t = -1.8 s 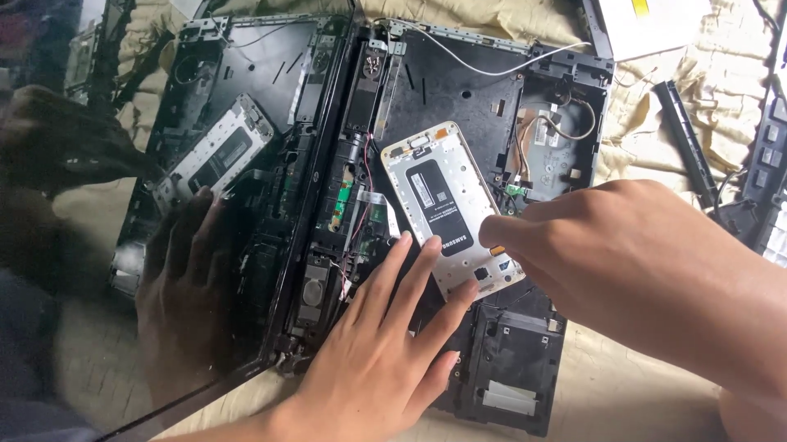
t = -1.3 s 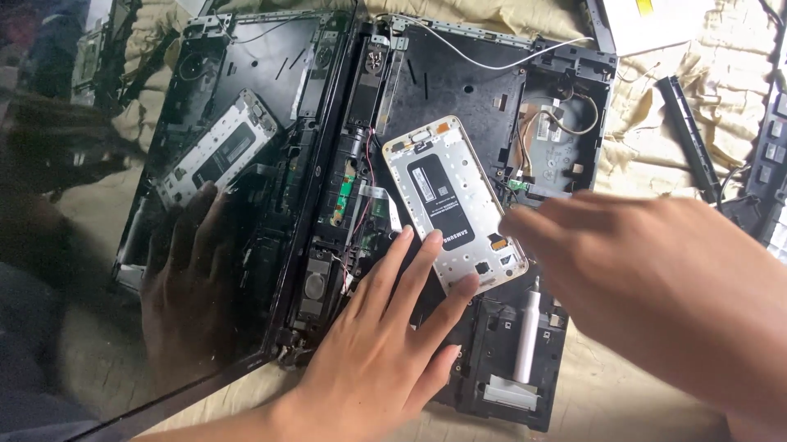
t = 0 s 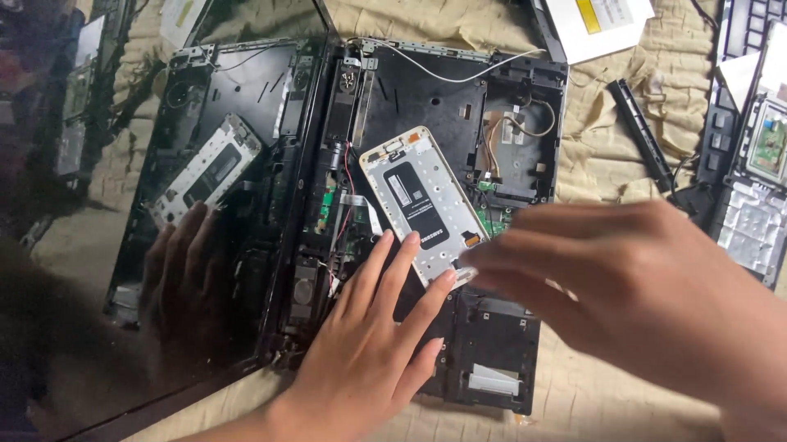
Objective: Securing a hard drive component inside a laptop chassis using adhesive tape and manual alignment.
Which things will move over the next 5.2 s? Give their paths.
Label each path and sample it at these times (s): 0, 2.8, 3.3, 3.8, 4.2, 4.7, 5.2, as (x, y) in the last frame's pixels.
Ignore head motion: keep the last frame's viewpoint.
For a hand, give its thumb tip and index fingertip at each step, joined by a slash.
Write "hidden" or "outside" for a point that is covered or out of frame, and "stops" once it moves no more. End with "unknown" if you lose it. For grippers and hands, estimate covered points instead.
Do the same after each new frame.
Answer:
silver Samsung phone frame: (424, 207) (429, 203) (434, 213) (432, 214) (433, 206) (450, 203) (449, 199)
silver precision screwdriver: (556, 286) hidden (691, 286) (720, 285) (711, 294) (715, 261) outside
left hand: (438, 340)/(450, 277) (438, 333)/(453, 267) (440, 337)/(455, 271) (490, 346)/(458, 278) (498, 300)/(482, 271) (507, 304)/(507, 247) (501, 305)/(515, 243)
right hand: (481, 292)/(472, 282) (699, 216)/(704, 140) (610, 273)/(698, 316) (631, 273)/(705, 301) (627, 297)/(699, 311) (645, 274)/(653, 262) (675, 229)/(709, 240)

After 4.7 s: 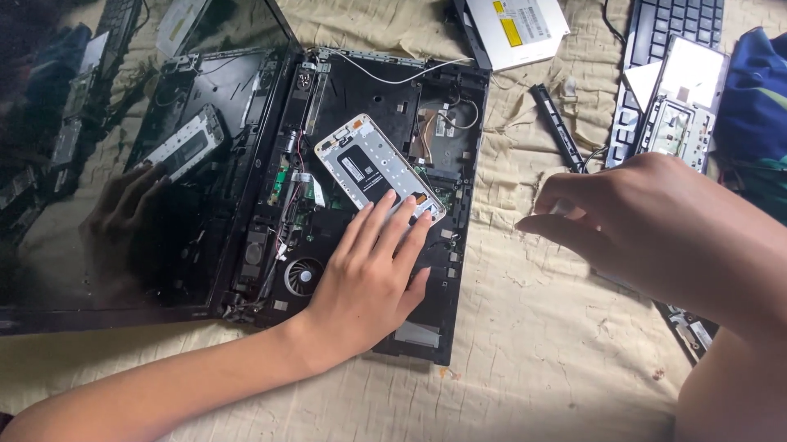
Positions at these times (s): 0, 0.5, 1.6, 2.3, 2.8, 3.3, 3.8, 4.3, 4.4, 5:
silver precision screwdriver: (568, 211) (598, 176) (447, 195) (456, 189) hidden hidden hidden hidden hidden hidden
left hand: (429, 267)/(428, 216) (423, 266)/(433, 211) (429, 264)/(434, 198) (418, 263)/(437, 210) (416, 263)/(432, 210) (418, 266)/(427, 216) (417, 267)/(430, 212) (419, 266)/(429, 213) (417, 268)/(428, 215) (419, 270)/(429, 202)
right hand: (532, 232)/(545, 226) (539, 187)/(566, 196) (440, 205)/(463, 208) (436, 201)/(452, 208) (435, 213)/(453, 218) (435, 216)/(400, 185) (440, 219)/(400, 190) (431, 209)/(405, 178) (436, 212)/(399, 172) (433, 208)/(395, 168)

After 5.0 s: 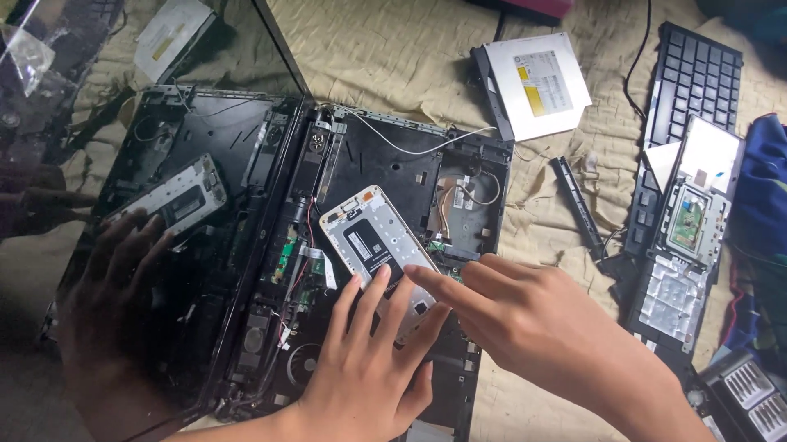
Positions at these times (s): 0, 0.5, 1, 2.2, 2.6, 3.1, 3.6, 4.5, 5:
right hand: (452, 307)/(415, 266) (449, 304)/(421, 271) (457, 309)/(470, 314) (454, 306)/(443, 279) (448, 296)/(462, 300) (449, 298)/(441, 286) (453, 298)/(434, 276) (451, 307)/(424, 280) (453, 307)/(419, 271)

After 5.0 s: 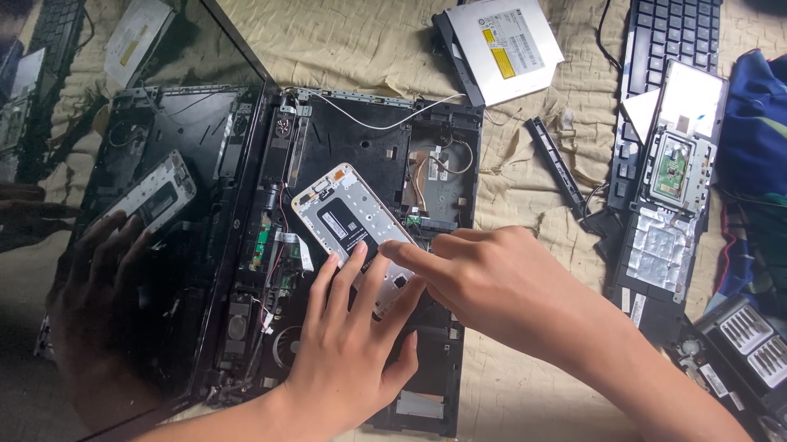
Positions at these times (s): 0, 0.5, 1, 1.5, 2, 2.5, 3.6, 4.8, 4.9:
right hand: (427, 274)/(389, 242) (432, 271)/(388, 240) (429, 277)/(382, 245) (417, 278)/(423, 259) (421, 278)/(398, 259) (436, 274)/(427, 274) (442, 285)/(428, 279) (437, 279)/(422, 256) (443, 275)/(421, 253)

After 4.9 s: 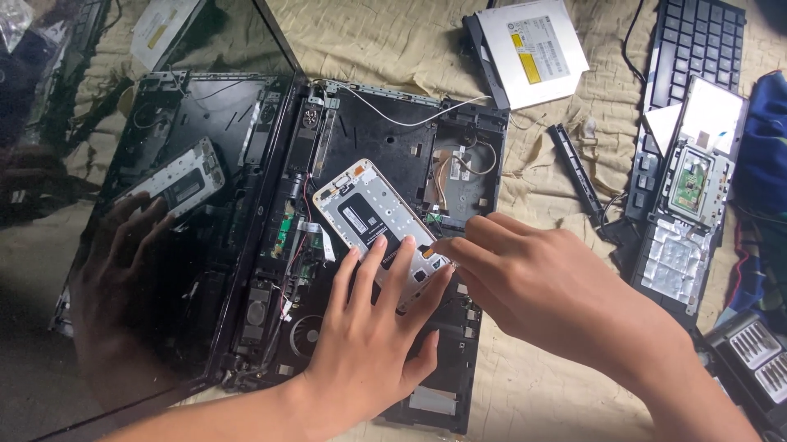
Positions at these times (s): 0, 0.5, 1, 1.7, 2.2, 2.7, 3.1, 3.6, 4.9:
silver precision screwdriver: hidden hidden hidden (522, 250) (378, 91) (362, 106) (354, 110) (368, 96) (445, 204)
left hand: (437, 330)/(450, 264) (437, 330)/(449, 262) (436, 331)/(443, 268) (435, 331)/(438, 268) (428, 332)/(435, 274) (424, 329)/(437, 275) (424, 329)/(436, 274) (424, 337)/(433, 281) (433, 336)/(444, 266)
right hand: (464, 273)/(442, 251) (462, 277)/(449, 247) (458, 280)/(444, 255) (468, 252)/(455, 241) (354, 88)/(351, 88) (335, 108)/(334, 104) (331, 113)/(330, 112) (339, 96)/(338, 94) (425, 224)/(462, 236)

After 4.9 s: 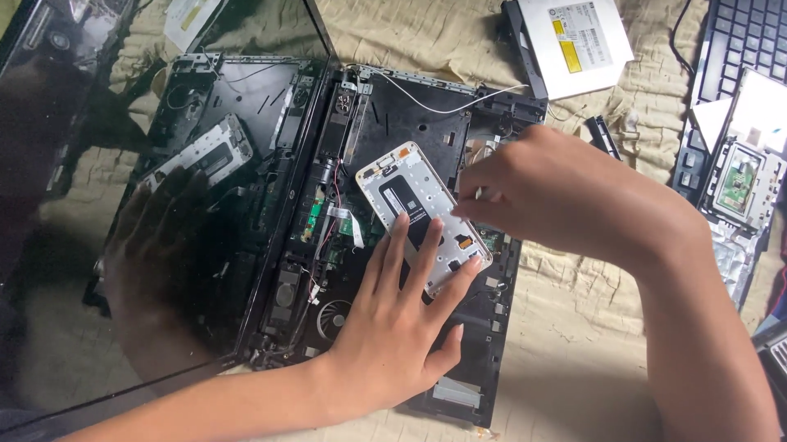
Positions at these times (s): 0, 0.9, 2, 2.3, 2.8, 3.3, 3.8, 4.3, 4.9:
silver precision screwdriver: (482, 194) (479, 176) (473, 161) (471, 166) (469, 165) (449, 173) (458, 171) (460, 166) (460, 164)
left hand: (461, 327)/(477, 258) (460, 327)/(480, 268) (460, 327)/(483, 262) (458, 328)/(478, 269) stops
right hand: (460, 214)/(498, 228) (462, 187)/(479, 197) (450, 172)/(460, 169) (450, 175)/(465, 180) (454, 172)/(476, 186) (450, 174)/(475, 187) (465, 179)/(454, 173) (454, 172)/(463, 181) (458, 168)/(422, 137)

